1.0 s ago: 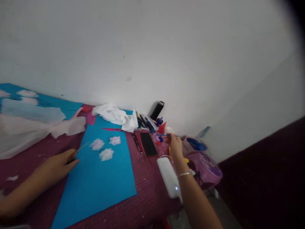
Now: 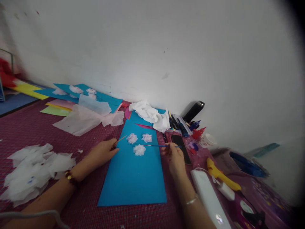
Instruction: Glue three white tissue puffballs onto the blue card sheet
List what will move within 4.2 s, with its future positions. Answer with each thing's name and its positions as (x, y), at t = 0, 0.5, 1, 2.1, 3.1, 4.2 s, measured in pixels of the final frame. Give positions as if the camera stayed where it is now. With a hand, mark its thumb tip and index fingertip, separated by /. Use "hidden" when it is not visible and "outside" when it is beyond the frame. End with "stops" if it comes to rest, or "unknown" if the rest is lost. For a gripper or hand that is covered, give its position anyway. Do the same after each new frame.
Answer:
thin blue paintbrush: (162, 146) (162, 148) (160, 149) (152, 151) (162, 151) (161, 147)
right hand: (170, 143)/(166, 145) (171, 145)/(167, 147) (168, 146)/(164, 148) (159, 150)/(154, 154) (170, 148)/(167, 150) (166, 146)/(161, 148)

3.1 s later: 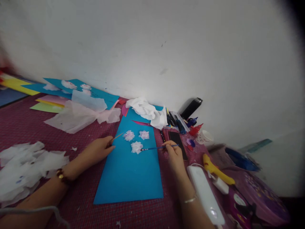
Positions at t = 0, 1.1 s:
right hand: (167, 144)/(164, 147) (163, 143)/(158, 145)

